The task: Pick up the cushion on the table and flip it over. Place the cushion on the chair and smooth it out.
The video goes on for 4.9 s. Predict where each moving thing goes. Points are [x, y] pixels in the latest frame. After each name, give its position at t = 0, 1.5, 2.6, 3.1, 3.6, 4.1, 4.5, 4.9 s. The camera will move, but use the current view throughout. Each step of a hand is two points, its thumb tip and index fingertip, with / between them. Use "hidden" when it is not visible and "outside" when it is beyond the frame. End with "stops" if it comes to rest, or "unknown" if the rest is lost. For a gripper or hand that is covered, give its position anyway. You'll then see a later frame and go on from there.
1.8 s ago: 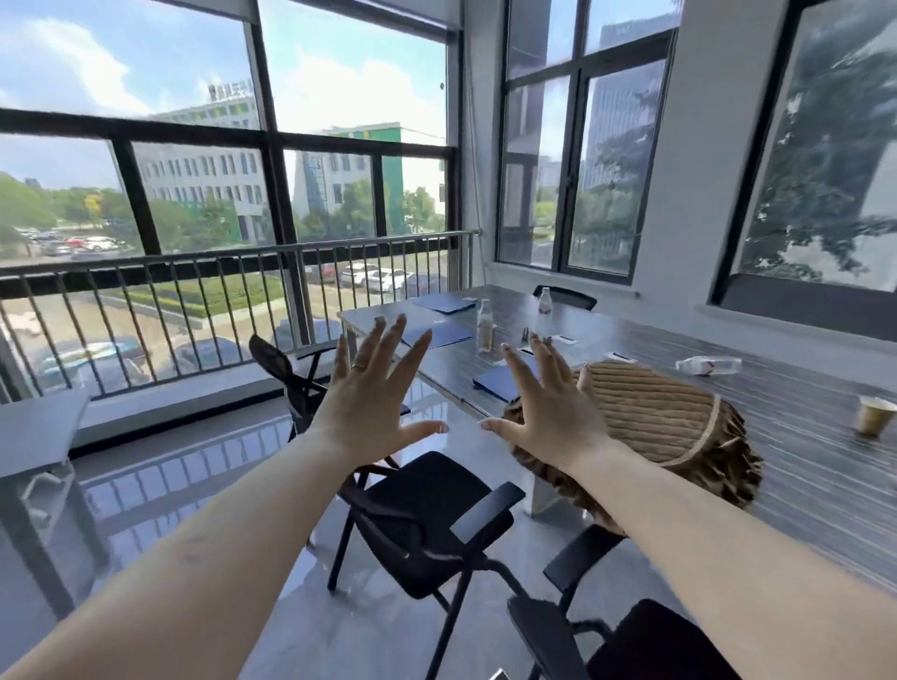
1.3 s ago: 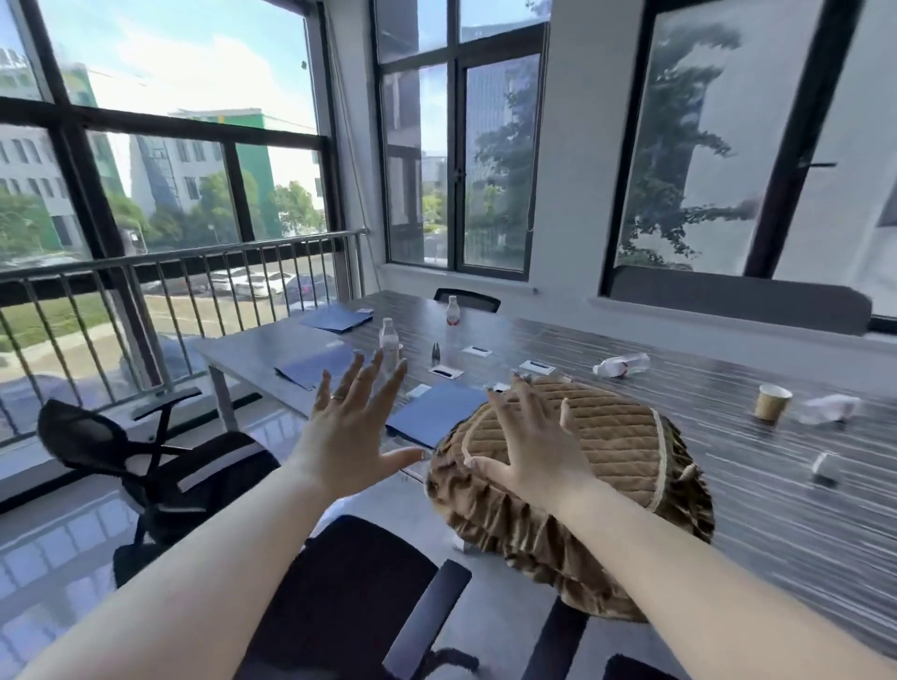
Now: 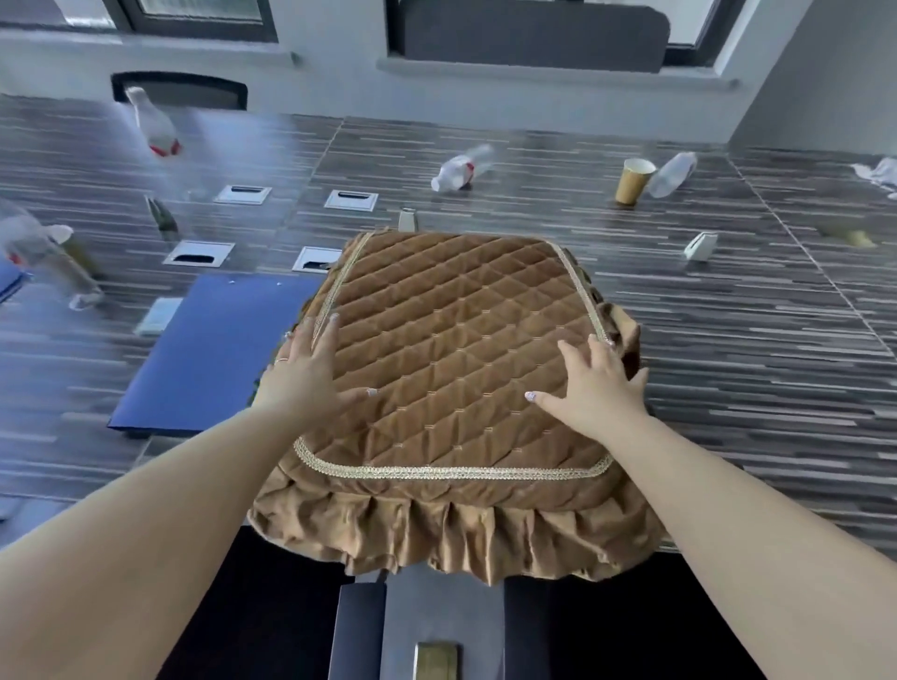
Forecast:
brown quilted cushion: [455, 358] [85, 520] outside outside outside outside outside outside
left hand: [375, 388]/[330, 311] outside unknown
right hand: [527, 389]/[566, 336] [193, 518]/[310, 437] outside outside outside outside outside outside

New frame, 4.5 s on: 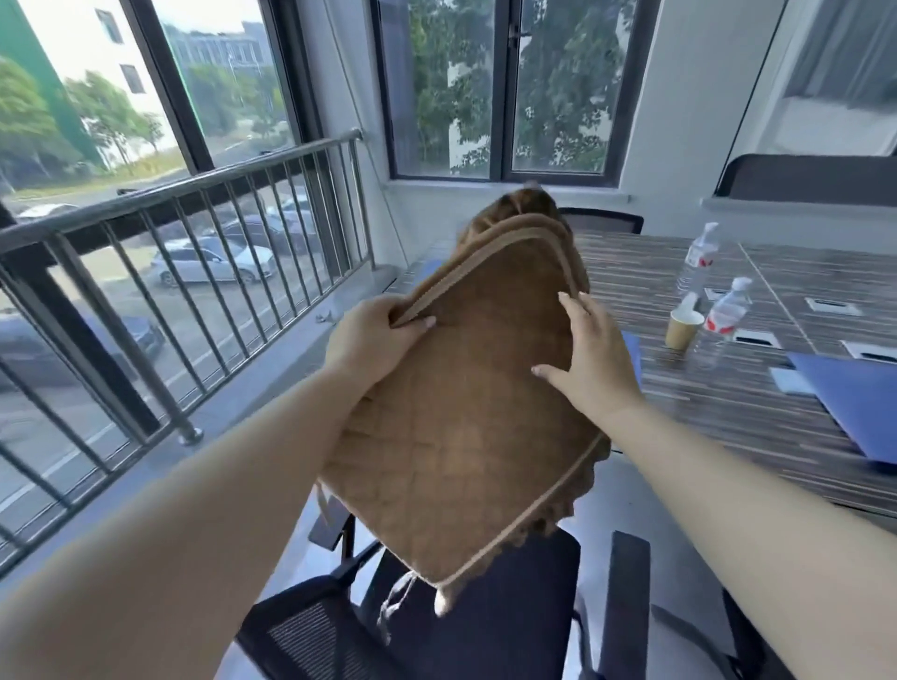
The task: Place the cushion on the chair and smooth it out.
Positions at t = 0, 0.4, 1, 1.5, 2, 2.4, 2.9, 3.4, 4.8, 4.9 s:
brown quilted cushion: [469, 400] [415, 383] [388, 512] [440, 594] [475, 527] [475, 558] [470, 575] [472, 569] [477, 561] [477, 561]
left hand: [432, 315]/[419, 324] [274, 295]/[283, 313] [281, 430]/[275, 447] [363, 515]/[337, 524] [407, 493]/[388, 492] [407, 546]/[390, 539] [397, 572]/[375, 556] [456, 558]/[459, 508] [465, 580]/[466, 567] [475, 560]/[479, 549]
right hand: [534, 368]/[565, 295] [536, 414]/[574, 444] [513, 517]/[542, 539] [552, 598]/[580, 634] [568, 529]/[590, 549] [553, 589]/[577, 609] [542, 633]/[571, 649] [485, 571]/[505, 530] [493, 572]/[498, 564] [503, 548]/[507, 541]

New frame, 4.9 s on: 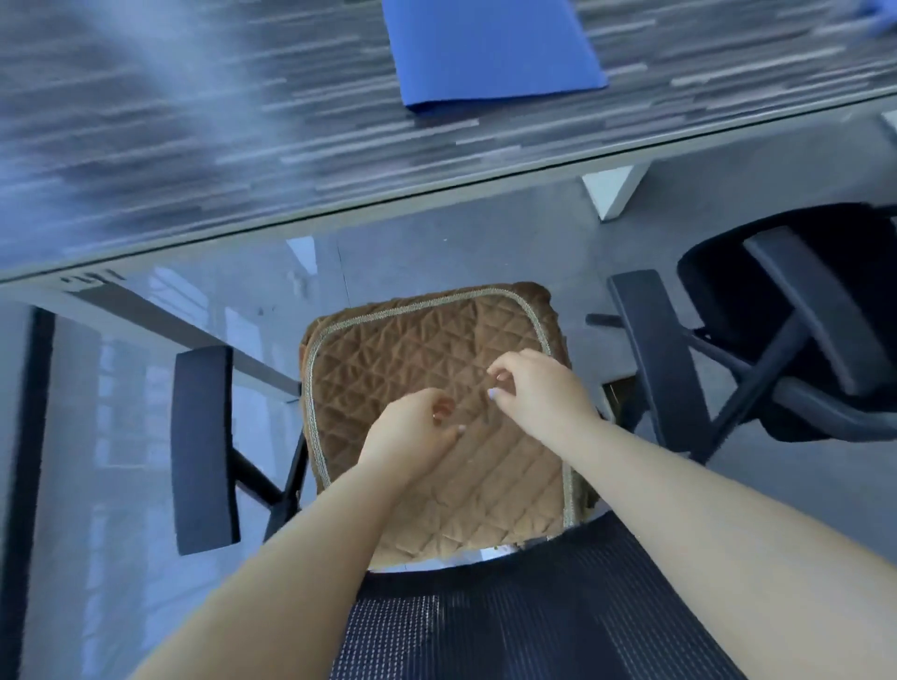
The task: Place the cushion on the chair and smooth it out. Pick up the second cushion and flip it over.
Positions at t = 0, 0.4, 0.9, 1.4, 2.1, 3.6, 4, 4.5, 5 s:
left hand: [463, 428]/[455, 405] [670, 307]/[634, 262] outside outside outside outside outside outside outside
right hand: [491, 387]/[488, 372] [747, 271]/[745, 238] outside outside outside outside outside outside outside

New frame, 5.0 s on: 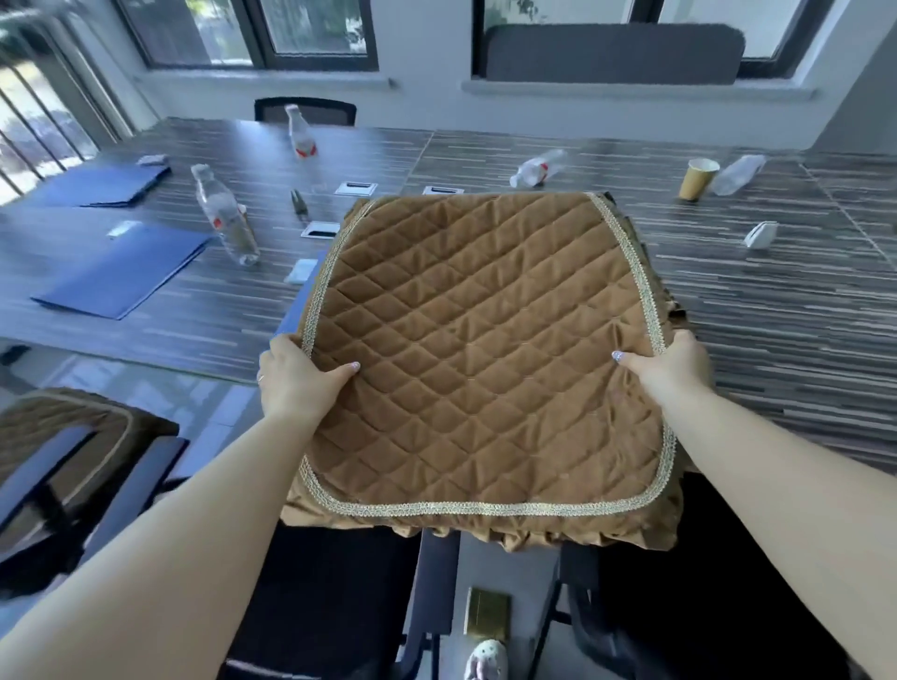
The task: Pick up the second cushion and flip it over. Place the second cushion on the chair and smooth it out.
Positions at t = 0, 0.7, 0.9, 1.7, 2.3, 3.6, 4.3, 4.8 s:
brown quilted cushion: [484, 358] [289, 469] [196, 461] outside outside [227, 605] [308, 535] [327, 542]
left hand: [359, 362]/[295, 341] [104, 559]/[4, 555] [21, 542]/outside outside outside [123, 544]/[118, 533] [213, 527]/[203, 513] [226, 548]/[213, 530]
right hand: [614, 351]/[663, 347] [449, 418]/[507, 401] [351, 419]/[411, 398] [10, 431]/outside [154, 493]/[319, 461] [336, 599]/[370, 620] [385, 550]/[418, 564] unknown

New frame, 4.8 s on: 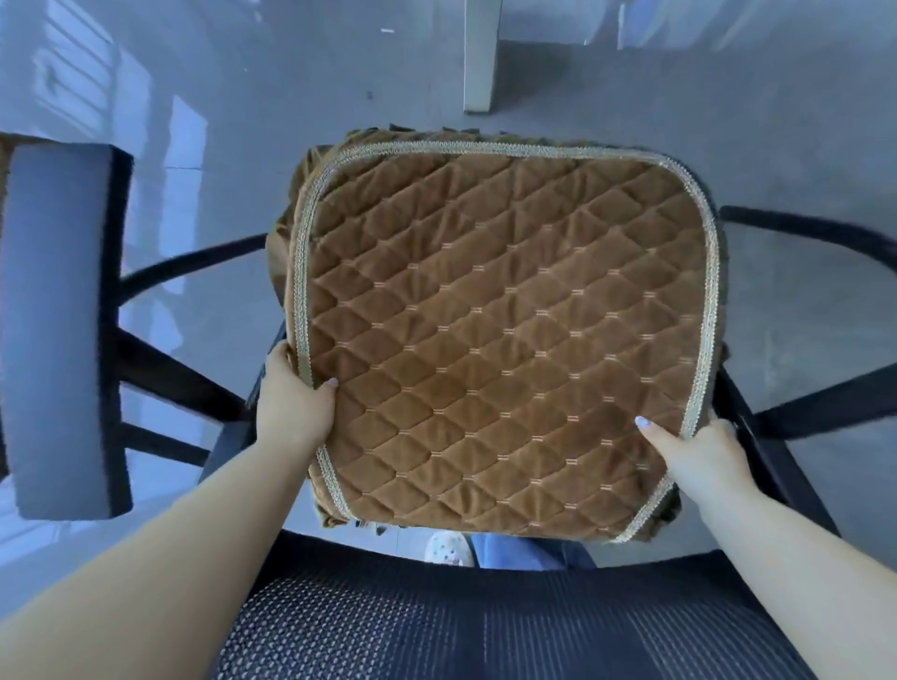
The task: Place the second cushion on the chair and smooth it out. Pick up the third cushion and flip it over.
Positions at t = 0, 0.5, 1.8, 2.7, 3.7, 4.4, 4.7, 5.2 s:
brown quilted cushion: [505, 336] [502, 338] [494, 338] [508, 314] stops
left hand: [330, 373]/[286, 343] [441, 319]/[401, 243] [459, 431]/[439, 354] unknown

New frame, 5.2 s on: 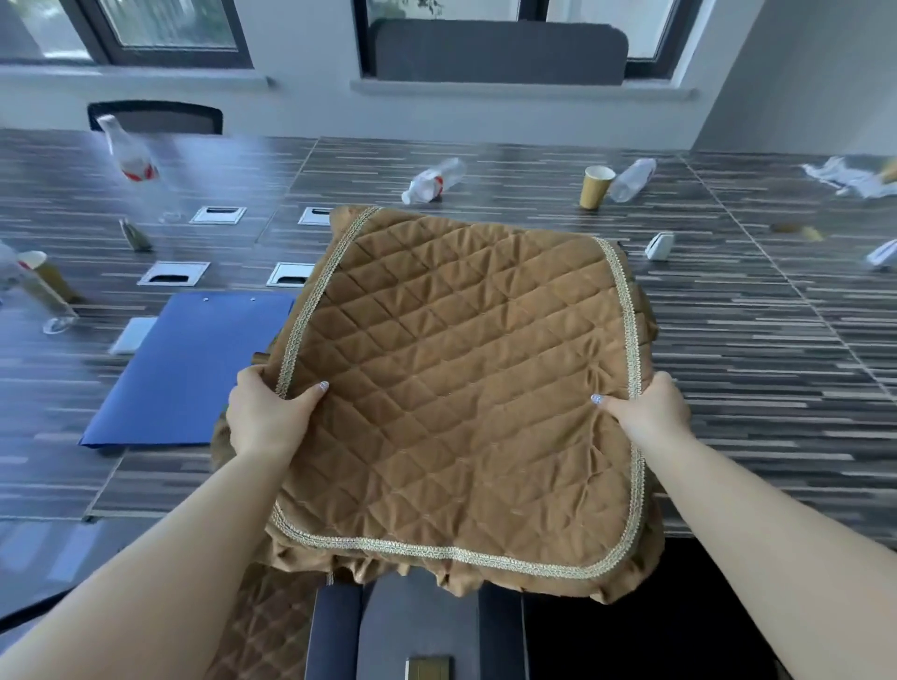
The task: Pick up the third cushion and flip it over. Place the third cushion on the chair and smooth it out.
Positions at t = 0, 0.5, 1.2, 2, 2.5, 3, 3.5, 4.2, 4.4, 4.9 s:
brown quilted cushion: [460, 393] [788, 518] hidden outside outside outside outside [700, 644] [663, 610] [649, 625]
left hand: [326, 381]/[274, 374] [559, 500]/[454, 473] unknown
right hand: [594, 395]/[637, 392] outside outside outside outside outside outside [790, 588]/[825, 568] [749, 582]/[783, 561] [751, 646]/[782, 625]

